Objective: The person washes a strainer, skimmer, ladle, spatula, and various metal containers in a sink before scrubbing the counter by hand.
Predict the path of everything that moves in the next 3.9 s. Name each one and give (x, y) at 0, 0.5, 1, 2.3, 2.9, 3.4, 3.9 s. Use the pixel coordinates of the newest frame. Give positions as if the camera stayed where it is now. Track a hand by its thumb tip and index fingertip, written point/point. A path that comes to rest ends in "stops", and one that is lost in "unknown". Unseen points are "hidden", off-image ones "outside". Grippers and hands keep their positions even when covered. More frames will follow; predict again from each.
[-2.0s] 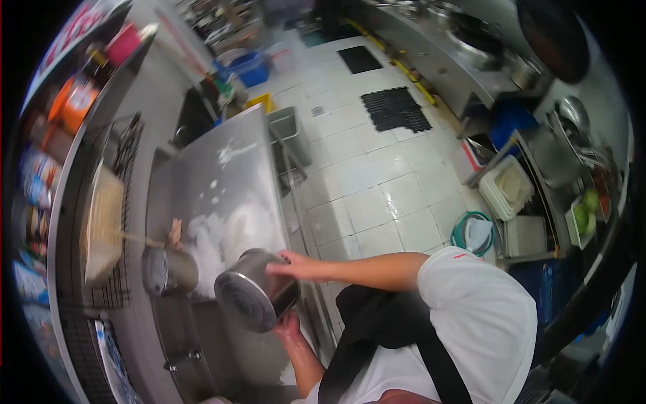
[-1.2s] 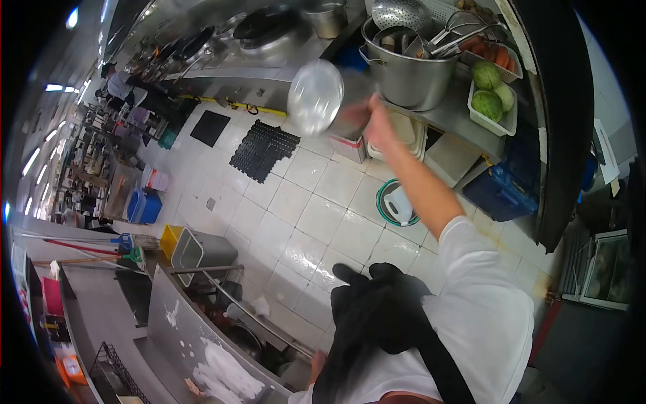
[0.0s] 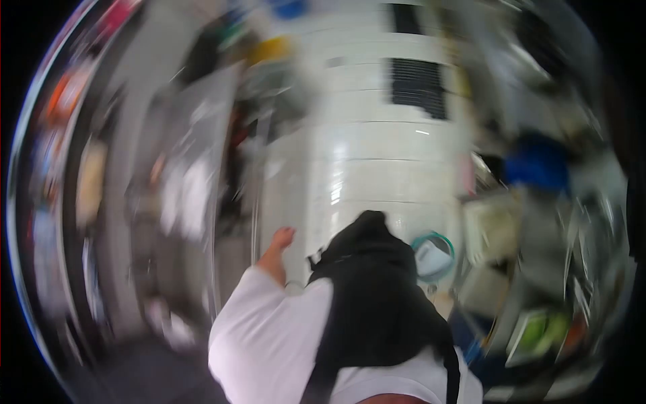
left hand: (293, 229)/(292, 234) (293, 307)/(294, 310) (251, 267)/(236, 266) (215, 96)/(211, 100) (199, 237)/(195, 239) (224, 78)/(218, 78) (190, 229)/(186, 233)
right hand: (452, 304)/(454, 301) (490, 220)/(488, 216) (398, 258)/(402, 253) (339, 145)/(347, 146) (358, 178)/(363, 180) (357, 173)/(361, 177) (336, 174)/(342, 176)

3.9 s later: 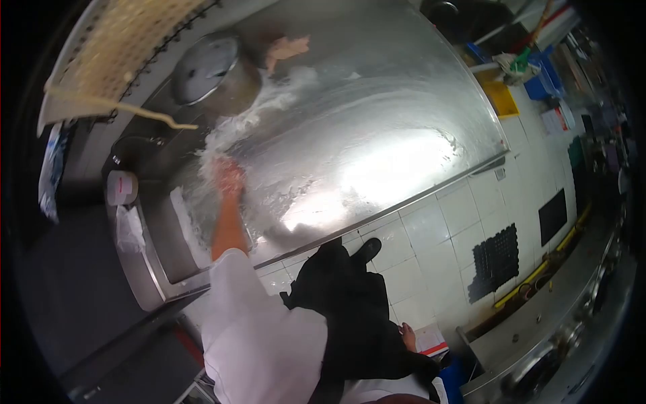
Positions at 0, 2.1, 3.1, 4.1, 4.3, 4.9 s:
left hand: (239, 172)/(228, 165) (317, 93)/(311, 90) (203, 161)/(193, 162) (306, 206)/(289, 181) (310, 231)/(301, 206) (157, 149)/(152, 141)
right hand: (404, 323)/(403, 322) (464, 268)/(462, 267) (434, 293)/(436, 284) (389, 303)/(388, 298) (394, 301)/(394, 297) (348, 334)/(353, 330)

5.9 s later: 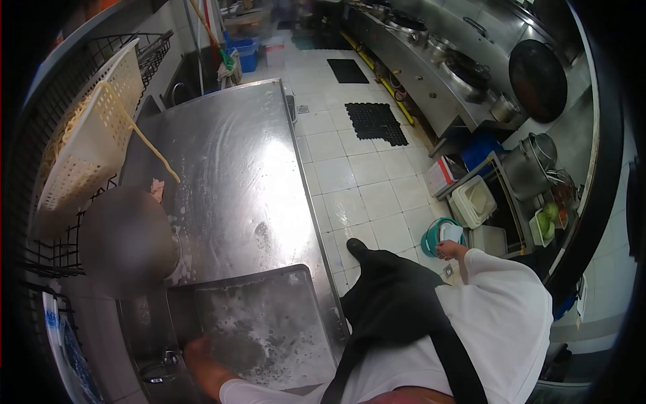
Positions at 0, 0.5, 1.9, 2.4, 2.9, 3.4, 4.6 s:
left hand: (206, 340)/(208, 343) (208, 342)/(211, 345) (172, 362)/(180, 357) (176, 362)/(182, 361) (191, 372)/(193, 375) (183, 369)/(187, 372) (174, 366)/(180, 363)

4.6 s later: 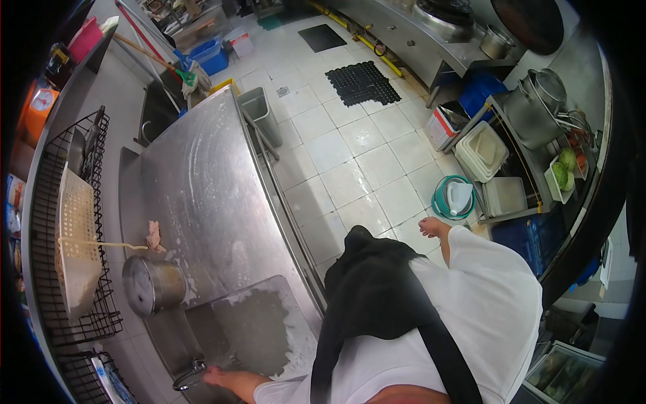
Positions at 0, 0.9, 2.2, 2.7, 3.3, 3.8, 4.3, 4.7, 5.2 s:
left hand: (203, 371)/(208, 368) (212, 367)/(213, 369) (214, 360)/(216, 360) (202, 370)/(205, 370) (201, 372)/(199, 371) (202, 370)/(202, 371) (197, 368)/(198, 360) (220, 355)/(223, 352) (287, 316)/(291, 316)
right hand: (418, 225)/(417, 226) (417, 222)/(416, 225) (425, 250)/(423, 252) (424, 241)/(423, 243) (427, 233)/(427, 236) (427, 228)/(428, 231) (427, 236)/(427, 237) (426, 240)/(426, 242) (420, 203)/(419, 206)

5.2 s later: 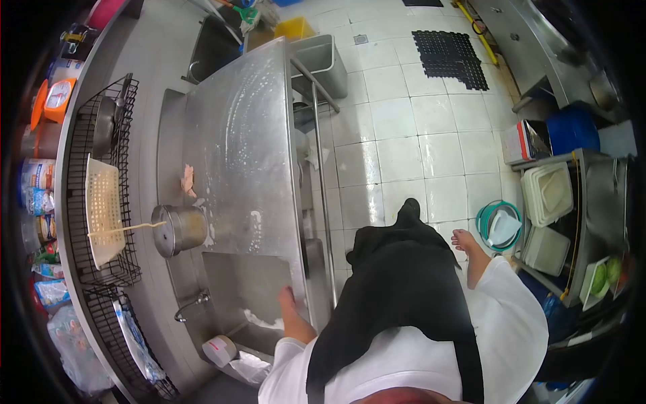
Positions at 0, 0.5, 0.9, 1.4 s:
left hand: (286, 286)/(290, 287) (269, 243)/(265, 247) (261, 162)/(255, 164) (274, 96)/(268, 97)
right hand: (453, 231)/(451, 232) (474, 185)/(472, 189) (484, 203)/(481, 207) (482, 155)/(478, 159)

